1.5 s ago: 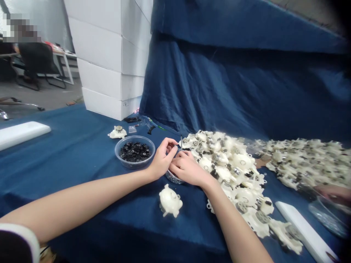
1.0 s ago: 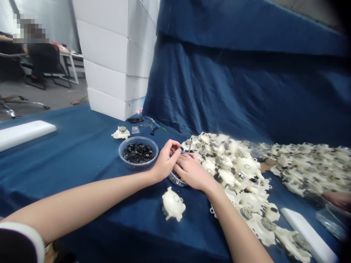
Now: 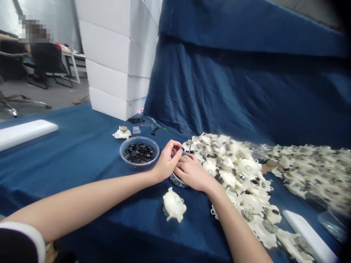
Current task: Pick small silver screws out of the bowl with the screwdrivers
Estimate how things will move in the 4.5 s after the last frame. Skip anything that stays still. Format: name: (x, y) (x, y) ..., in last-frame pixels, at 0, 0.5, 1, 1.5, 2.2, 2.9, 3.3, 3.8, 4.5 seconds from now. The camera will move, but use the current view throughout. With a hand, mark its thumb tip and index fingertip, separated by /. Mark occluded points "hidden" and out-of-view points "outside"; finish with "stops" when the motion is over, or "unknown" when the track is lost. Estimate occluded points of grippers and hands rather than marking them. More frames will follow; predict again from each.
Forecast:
handful of small silver screws: hidden hidden hidden hidden hidden hidden hidden (188, 157) (198, 155)
right hand: (172, 166)/(166, 167) (172, 168)/(166, 171) (172, 168)/(168, 172) (173, 170)/(170, 177) (174, 171)/(173, 180) (175, 171)/(183, 181) (176, 167)/(184, 177) (187, 146)/(191, 161) (193, 146)/(198, 154)

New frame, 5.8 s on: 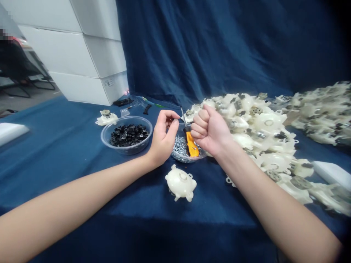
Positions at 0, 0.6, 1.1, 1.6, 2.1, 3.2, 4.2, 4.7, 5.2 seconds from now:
handful of small silver screws: hidden hidden hidden (202, 128) (203, 130) hidden (205, 120) (201, 125) (199, 124)
left hand: (178, 120)/(178, 119) (179, 121)/(178, 120) (179, 121)/(178, 120) (179, 121)/(178, 119) (179, 122)/(179, 120) (179, 122)/(180, 121) (185, 128)/(182, 118) (184, 125)/(190, 118) (178, 121)/(183, 118)
right hand: (203, 100)/(211, 120) (203, 96)/(210, 120) (203, 98)/(212, 120) (201, 109)/(202, 115) (200, 111)/(202, 116) (199, 106)/(208, 125) (201, 109)/(204, 118) (209, 107)/(205, 109) (207, 108)/(204, 108)

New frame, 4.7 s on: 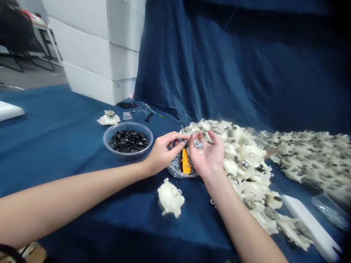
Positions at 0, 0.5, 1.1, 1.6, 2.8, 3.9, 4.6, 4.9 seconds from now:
handful of small silver screws: (198, 145) (197, 144) (192, 143) (193, 143) (194, 147) (188, 143) stops
left hand: (185, 143)/(191, 138) (180, 139)/(185, 137) (178, 136)/(184, 136) (183, 141)/(187, 133) (189, 146)/(190, 141) stops
right hand: (207, 132)/(204, 133) (206, 132)/(204, 131) (199, 138)/(195, 126) (201, 137)/(196, 126) (200, 139)/(201, 134) (188, 138)/(193, 129) (195, 129)/(192, 127) (198, 128)/(194, 130)

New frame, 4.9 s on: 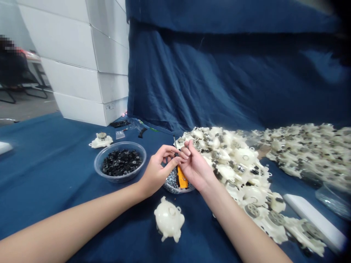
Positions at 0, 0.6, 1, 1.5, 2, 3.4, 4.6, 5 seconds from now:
small black plastic clip: (167, 159) (168, 151) (166, 148) stops
left hand: (180, 158)/(179, 153) (174, 153)/(177, 150) (168, 149)/(170, 147) (168, 149)/(170, 147) (169, 149)/(169, 146) (167, 149)/(169, 147) (168, 150)/(171, 146) (168, 150)/(171, 145)
right hand: (189, 139)/(186, 143) (182, 145)/(181, 141) (180, 140)/(176, 147) (173, 148)/(170, 149) (173, 146)/(172, 154) (172, 149)/(172, 149) (173, 152)/(170, 146) (174, 149)/(172, 147)

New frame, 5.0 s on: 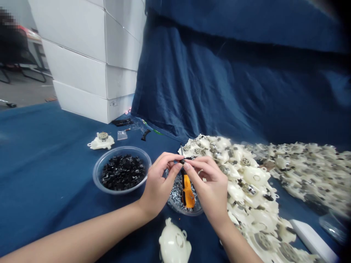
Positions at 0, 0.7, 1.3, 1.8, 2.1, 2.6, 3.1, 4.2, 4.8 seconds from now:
right hand: (187, 164)/(184, 161) (185, 164)/(180, 165) (186, 162)/(180, 164) (186, 163)/(181, 169) (186, 164)/(181, 167) (186, 165)/(181, 164) (185, 164)/(185, 162) (185, 164)/(184, 164) (184, 163)/(182, 163)

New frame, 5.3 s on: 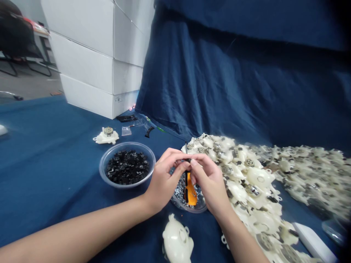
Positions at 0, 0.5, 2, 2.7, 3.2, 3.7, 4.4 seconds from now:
left hand: (187, 164)/(193, 159) (189, 164)/(193, 159) (188, 159)/(189, 152) (188, 159)/(186, 155) (187, 160)/(186, 159) (187, 160)/(188, 162) (185, 161)/(186, 162)
right hand: (191, 159)/(189, 161) (191, 159)/(186, 164) (189, 162)/(193, 152) (190, 166)/(190, 161) (191, 167)/(193, 161) (192, 165)/(196, 152) (192, 165)/(191, 155)

